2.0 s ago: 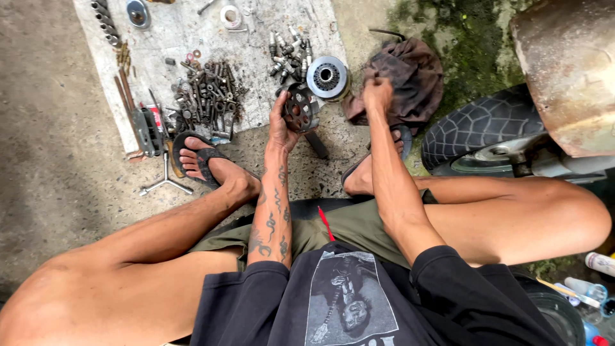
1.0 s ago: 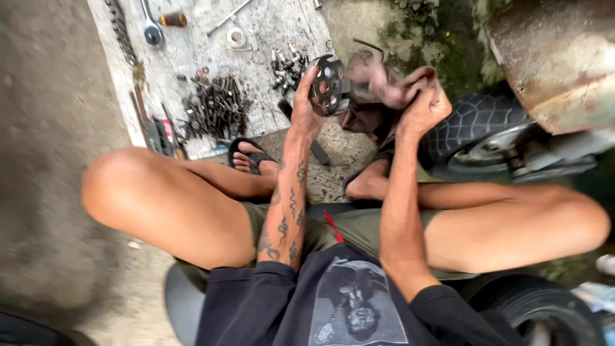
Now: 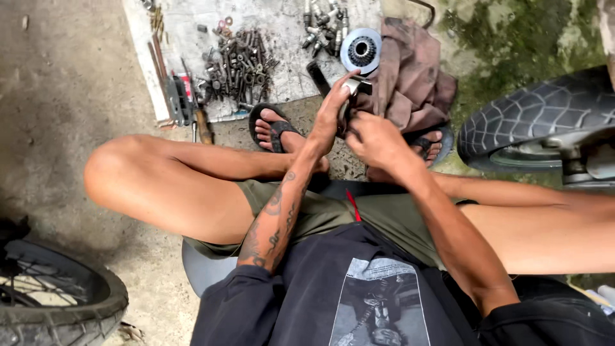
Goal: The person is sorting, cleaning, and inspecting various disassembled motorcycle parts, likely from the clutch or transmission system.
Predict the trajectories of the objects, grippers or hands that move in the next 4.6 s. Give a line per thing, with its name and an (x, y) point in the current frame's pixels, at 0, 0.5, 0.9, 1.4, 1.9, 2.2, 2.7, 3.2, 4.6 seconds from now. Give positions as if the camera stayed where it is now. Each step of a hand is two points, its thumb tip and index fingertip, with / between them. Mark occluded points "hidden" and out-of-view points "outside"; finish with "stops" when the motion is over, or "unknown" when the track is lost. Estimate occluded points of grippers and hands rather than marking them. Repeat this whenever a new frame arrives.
perforated metal clutch basket: (353, 101) (347, 103) (340, 101) (340, 102) (337, 99) (340, 97) (342, 92) (345, 101) (346, 94)
left hand: (350, 92)/(359, 72) (342, 80)/(366, 78) (324, 84)/(347, 90) (331, 83)/(353, 85) (325, 75)/(348, 80) (320, 74)/(342, 76) (325, 72)/(348, 72) (339, 84)/(357, 91) (335, 78)/(345, 66)
right hand: (347, 133)/(353, 133) (358, 128)/(353, 129) (355, 119)/(358, 111) (375, 106)/(372, 109) (362, 133)/(359, 135) (394, 105)/(390, 109) (376, 106)/(374, 115) (350, 129)/(357, 137) (377, 118)/(372, 130)

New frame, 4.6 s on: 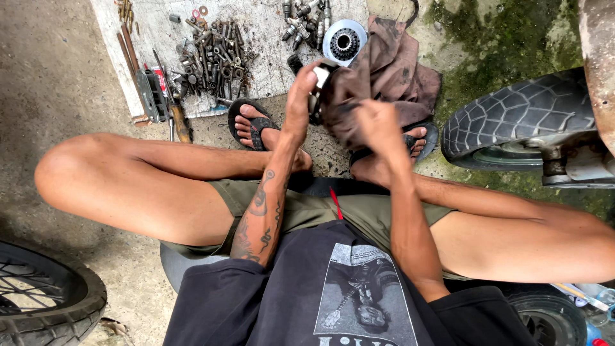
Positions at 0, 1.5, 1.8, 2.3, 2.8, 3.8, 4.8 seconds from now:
perforated metal clutch basket: (323, 88) (281, 81) (271, 77) (269, 80) (291, 80) (274, 82) (290, 82)
stained pinkish-brown rag: (384, 82) (410, 67) stops
flat dark metal file: (295, 64) (295, 64) (315, 100) (317, 101) (308, 68) (380, 74) (338, 124)
left hand: (309, 72)/(322, 58) (240, 63)/(265, 60) (233, 62)/(257, 54) (231, 56)/(249, 48) (273, 66)/(279, 43) (246, 61)/(262, 56) (262, 65)/(280, 59)
right hand: (356, 114)/(350, 126) (352, 93)/(363, 79) (318, 128)/(328, 113) (334, 126)/(339, 121) (321, 105)/(328, 84) (387, 77)/(369, 86) (387, 98)/(399, 86)

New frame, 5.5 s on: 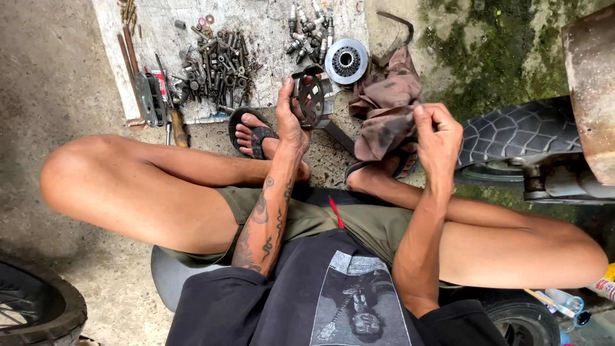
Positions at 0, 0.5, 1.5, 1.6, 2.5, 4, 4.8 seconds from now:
stained pinkish-brown rag: (386, 104) (380, 100) (390, 103) (391, 105) (372, 102) (366, 112) (370, 106)
left hand: (291, 80)/(309, 77) (304, 86)/(311, 76) (298, 84)/(303, 76) (299, 85)/(305, 75) (261, 78)/(278, 72) (292, 84)/(315, 73) (279, 82)/(306, 83)
right hand: (420, 109)/(413, 123) (322, 124)/(316, 104) (322, 132)/(315, 128) (325, 131)/(317, 126) (381, 107)/(379, 101) (394, 113)/(391, 109) (393, 107)/(373, 108)

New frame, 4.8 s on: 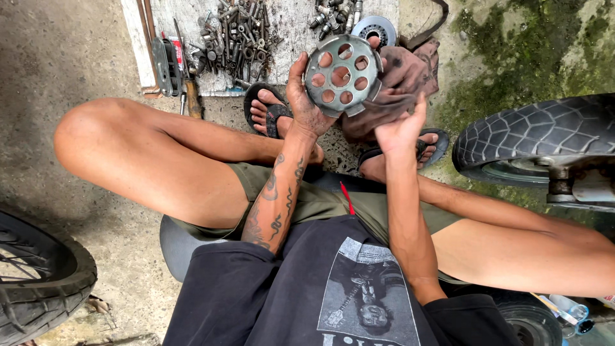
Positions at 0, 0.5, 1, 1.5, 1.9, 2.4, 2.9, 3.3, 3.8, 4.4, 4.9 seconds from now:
perforated metal clutch basket: (342, 75) (320, 63) (292, 65) (304, 67) (321, 66) (344, 71) (352, 76) (347, 76) (346, 75) (350, 79) (355, 82)
stained pinkish-brown rag: (396, 86) (391, 81) (376, 86) (376, 83) (386, 81) (388, 99) (397, 80) stops
left hand: (304, 52)/(333, 55) (282, 48)/(306, 38) (253, 57)/(274, 42) (294, 56)/(285, 40) (280, 54)/(296, 38) (320, 53)/(355, 29) (346, 66)/(368, 40) (325, 50)/(357, 32) (328, 53)/(357, 36) (337, 72)/(363, 33) (352, 77)/(368, 47)
right hand: (420, 89)/(399, 89) (333, 112)/(337, 104) (331, 132)/(338, 128) (313, 134)/(311, 116) (318, 132)/(314, 125) (379, 128)/(372, 125) (330, 122)/(333, 106) (350, 117)/(353, 114) (348, 114)/(352, 122) (373, 102)/(375, 97) (362, 98)/(359, 103)

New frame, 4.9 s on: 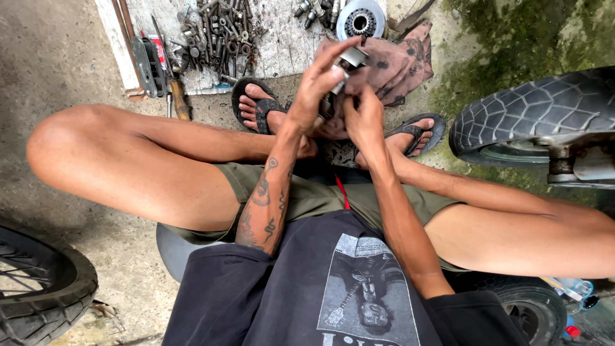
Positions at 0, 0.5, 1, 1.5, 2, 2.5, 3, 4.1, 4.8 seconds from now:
perforated metal clutch basket: (341, 77) (331, 72) (327, 67) (316, 67) (325, 66) (319, 67) (312, 52) (354, 86) (350, 88)
stained pinkish-brown rag: (384, 75) (383, 73) (391, 69) (378, 77) (383, 77) (375, 72) (376, 73) (398, 77) (401, 69)
left hand: (338, 72)/(353, 39) (326, 62)/(341, 31) (311, 47)/(329, 24) (299, 46)/(323, 22) (321, 57)/(332, 32) (306, 48)/(323, 25) (294, 43)/(310, 20) (310, 50)/(340, 62) (301, 51)/(370, 46)
right hand: (352, 92)/(349, 97) (342, 81)/(344, 90) (380, 69)/(374, 72) (342, 94)/(335, 101) (324, 95)/(318, 68) (355, 89)/(341, 79) (305, 114)/(308, 102) (384, 78)/(370, 75) (407, 76)/(389, 89)

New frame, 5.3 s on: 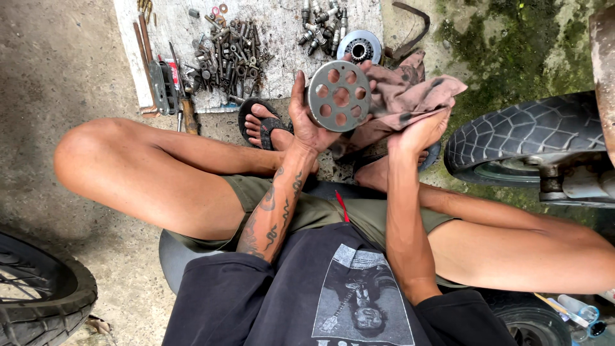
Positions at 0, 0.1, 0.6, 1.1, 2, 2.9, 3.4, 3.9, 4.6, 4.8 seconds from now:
perforated metal clutch basket: (339, 95) (340, 94) (328, 103) (322, 108) (319, 94) (345, 92) (339, 88) (315, 82) (308, 81) (318, 86)
stained pinkish-brown rag: (402, 101) (398, 97) (380, 94) (385, 91) (384, 94) (381, 91) (384, 91) (373, 95) (375, 94) (379, 96)
left hand: (298, 73)/(348, 55) (304, 72)/(346, 56) (320, 74)/(340, 78) (313, 86)/(329, 90) (287, 67)/(337, 52) (333, 76)/(349, 80) (322, 65)/(346, 66) (297, 66)/(316, 62) (279, 65)/(294, 69) (294, 70)/(310, 72)
right hand: (437, 98)/(431, 88) (408, 89)/(402, 83) (334, 88)/(338, 96) (334, 67)/(337, 75) (377, 94)/(372, 97) (323, 123)/(328, 126) (328, 110)/(329, 91) (333, 112)/(334, 110) (308, 116)/(314, 116) (315, 107)/(324, 120)

